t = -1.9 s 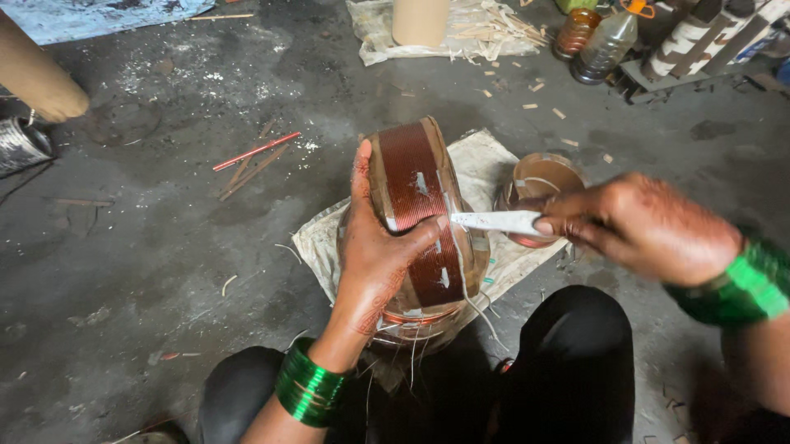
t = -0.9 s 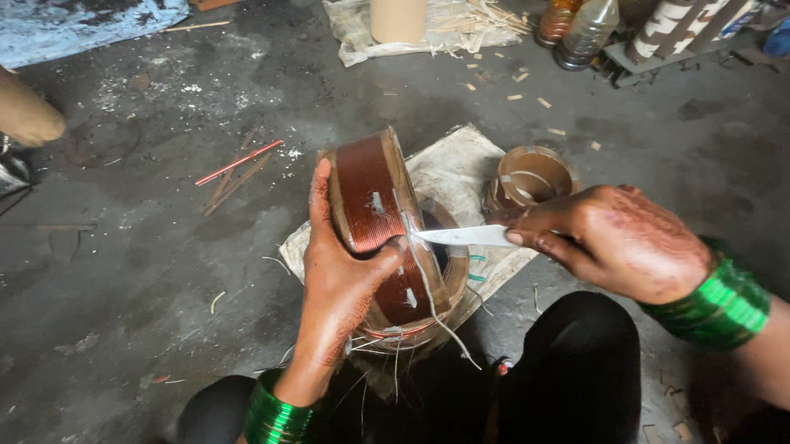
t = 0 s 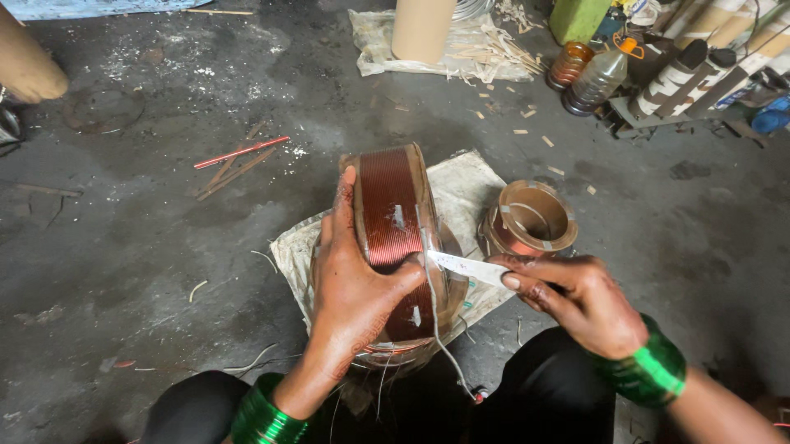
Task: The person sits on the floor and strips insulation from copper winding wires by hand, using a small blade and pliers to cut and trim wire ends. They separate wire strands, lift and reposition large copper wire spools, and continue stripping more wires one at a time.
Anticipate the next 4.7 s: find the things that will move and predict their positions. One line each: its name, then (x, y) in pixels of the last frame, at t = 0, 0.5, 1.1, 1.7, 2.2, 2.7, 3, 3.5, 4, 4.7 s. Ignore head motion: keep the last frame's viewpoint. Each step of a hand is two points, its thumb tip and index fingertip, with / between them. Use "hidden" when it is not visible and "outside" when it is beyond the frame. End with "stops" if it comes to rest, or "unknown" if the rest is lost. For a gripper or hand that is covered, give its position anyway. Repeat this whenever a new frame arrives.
large copper wire coil: (395, 242) (389, 243) (397, 240) (407, 238) (404, 238) (415, 235) (436, 243) (441, 240) (421, 251) (421, 261)
pointed knife: (494, 274) (486, 266) (486, 260) (474, 246) (544, 201) hidden hidden hidden hidden hidden
green-handled pliers: (469, 297) (469, 297) (469, 297) hidden hidden hidden hidden (534, 329) (528, 398) (492, 422)
left hand: (425, 263)/(345, 168) (410, 263)/(344, 164) (425, 266)/(352, 164) (434, 262)/(367, 162) (400, 217)/(395, 192) (418, 270)/(419, 220) (454, 257)/(448, 223) (477, 206)/(433, 214) (478, 315)/(424, 290) (474, 376)/(416, 353)
right hand: (521, 290)/(503, 267) (507, 277)/(489, 255) (510, 269)/(491, 254) (498, 240)/(499, 258) (544, 225)/(529, 222) (423, 314)/(432, 316) (422, 285)/(432, 287) (508, 329)/(511, 332) (547, 431)/(510, 400) outside/(484, 428)

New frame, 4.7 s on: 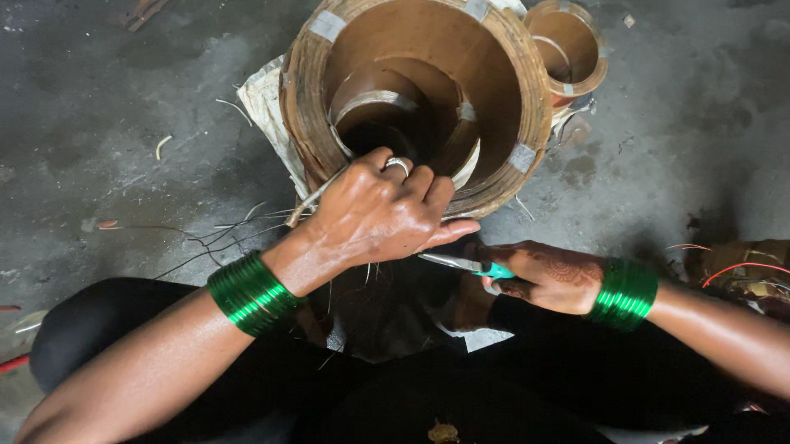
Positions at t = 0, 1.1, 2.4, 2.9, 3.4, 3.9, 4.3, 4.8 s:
large copper wire coil: (417, 96) (418, 106) (440, 117) (444, 114) (440, 122) (445, 140) (440, 129) (427, 119)
green-handled pliers: (481, 266) (483, 266) (518, 269) (499, 257) (504, 268) (531, 321) (583, 329) (481, 266)
left hand: (471, 225)/(410, 203) (472, 238)/(409, 219) (483, 251)/(428, 234) (487, 225)/(430, 196) (485, 238)/(429, 205) (486, 274)/(431, 241) (471, 266)/(423, 237) (463, 222)/(400, 204)
right hand: (502, 289)/(474, 271) (489, 290)/(467, 270) (513, 299)/(466, 274) (498, 286)/(484, 269) (498, 296)/(486, 277) (522, 342)/(486, 326) (574, 348)/(541, 323) (482, 289)/(473, 275)

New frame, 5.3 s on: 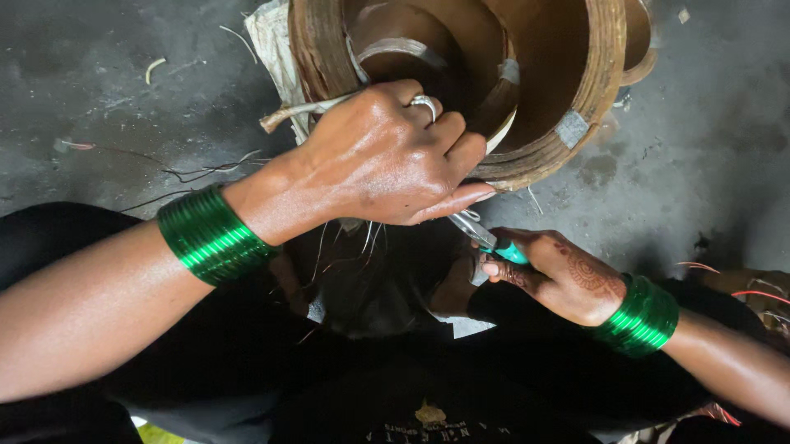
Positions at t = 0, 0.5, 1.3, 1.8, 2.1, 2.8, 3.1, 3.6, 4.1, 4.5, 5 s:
large copper wire coil: (457, 62) (456, 66) (465, 70) (460, 78) (464, 74) (466, 80) (460, 74) (468, 81) (457, 85) (449, 72) (443, 63)
green-handled pliers: (496, 244) (501, 261) (498, 265) (491, 262) (501, 278) (485, 277) (490, 269) (494, 276) (485, 288) (495, 287) (492, 338)
left hand: (486, 191)/(430, 156) (485, 203)/(415, 168) (495, 204)/(430, 172) (490, 213)/(422, 175) (486, 222)/(414, 189) (489, 213)/(418, 184) (493, 207)/(426, 174) (499, 210)/(430, 175) (500, 215)/(423, 186) (499, 217)/(417, 184) (475, 206)/(403, 183)
right hand: (481, 270)/(476, 250) (491, 288)/(492, 274) (483, 292)/(485, 269) (473, 289)/(472, 263) (493, 307)/(488, 275) (476, 302)/(472, 290) (475, 298)/(472, 286) (479, 302)/(475, 278) (465, 309)/(460, 303) (479, 311)/(476, 275) (512, 353)/(486, 305)

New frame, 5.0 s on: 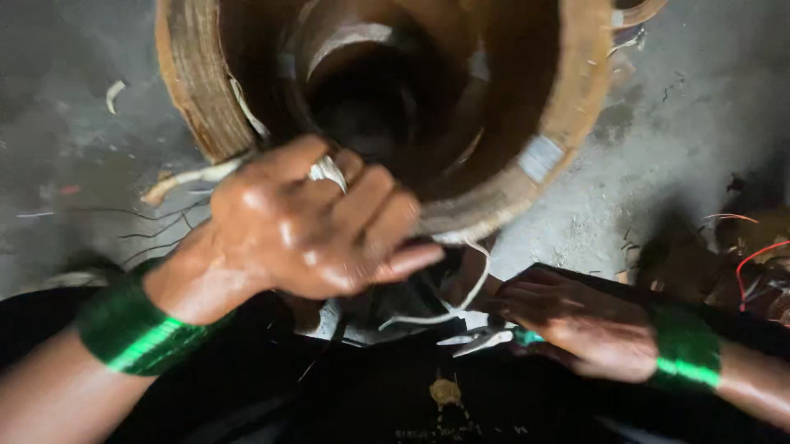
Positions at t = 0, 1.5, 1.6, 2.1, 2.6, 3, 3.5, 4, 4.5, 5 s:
large copper wire coil: (389, 86) (381, 128) stops
green-handled pliers: (506, 335) (500, 122) stops
flat metal scraper blade: hidden (440, 196) (440, 196) (492, 191) (549, 186) hidden hidden hidden (359, 340) (397, 217)
left hand: (458, 236)/(374, 219) (373, 274)/(365, 257) (361, 287)/(371, 277) (319, 346)/(330, 293) (377, 322)/(389, 325) (372, 312)/(382, 318) (371, 312)/(382, 316) (364, 321)/(376, 324) (357, 319)/(370, 322) (353, 326)/(364, 329)
right hand: (530, 348)/(496, 302) (546, 52)/(560, 52) (496, 87)/(513, 92) (411, 164)/(422, 156) (530, 189)/(522, 179) (436, 272)/(427, 249) (440, 275)/(435, 246) (425, 294)/(424, 256) (402, 310)/(393, 292) (425, 277)/(413, 254)

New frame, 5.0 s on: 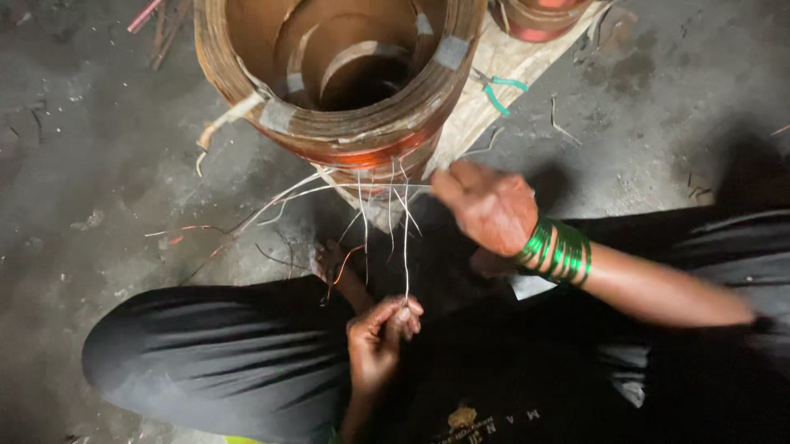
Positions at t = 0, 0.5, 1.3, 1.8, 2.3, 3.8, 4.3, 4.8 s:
flat metal scraper blade: (413, 186) (388, 63) (389, 283) (415, 181) (402, 271) (388, 218) (368, 172) (402, 196)
left hand: (403, 309)/(415, 311) (298, 304)/(326, 269) (393, 316)/(399, 322) (405, 311)/(413, 316) (402, 310)/(411, 316) (364, 324)/(377, 309) (366, 302)/(379, 294) (382, 318)/(389, 296)
right hand: (462, 250)/(444, 230) (455, 124)/(443, 110) (447, 252)/(451, 247) (454, 214)/(447, 205) (453, 256)/(439, 244) (445, 235)/(425, 225) (420, 192)/(393, 171) (423, 227)/(426, 219)

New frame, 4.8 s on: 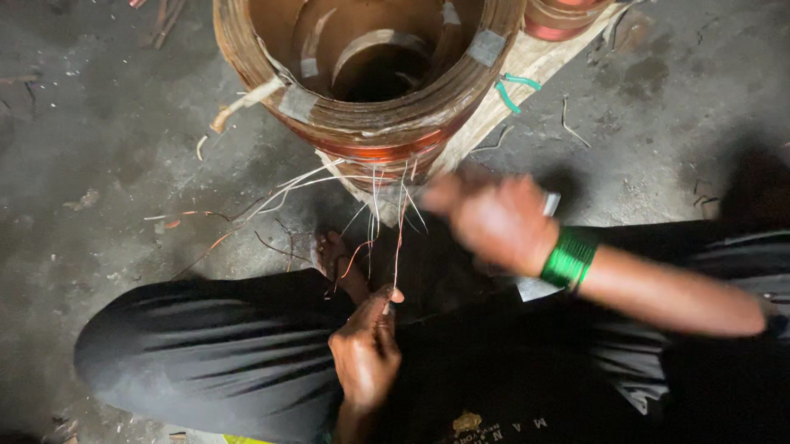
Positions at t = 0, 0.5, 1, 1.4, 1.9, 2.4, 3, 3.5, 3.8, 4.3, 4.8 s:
flat metal scraper blade: (413, 192) (413, 259) (420, 273) (425, 284) hidden hidden hidden hidden (431, 192) (426, 208) (420, 224)
left hand: (384, 314)/(392, 293) (390, 319)/(401, 291) (408, 314)/(416, 321) (404, 319)/(403, 293) (427, 303)/(412, 280) (431, 297)/(419, 274) (424, 307)/(427, 289) (414, 313)/(423, 319) (306, 281)/(301, 255) (395, 322)/(413, 306) (398, 322)/(401, 292)
right hand: (431, 225)/(434, 216) (433, 246)/(441, 232) (443, 229)/(445, 222) (458, 257)/(465, 253) (466, 248)/(488, 208) (474, 272)/(482, 224) (473, 231)/(486, 222) (445, 245)/(440, 235) (456, 215)/(463, 212) (463, 234)/(440, 215) (462, 222)/(463, 218)

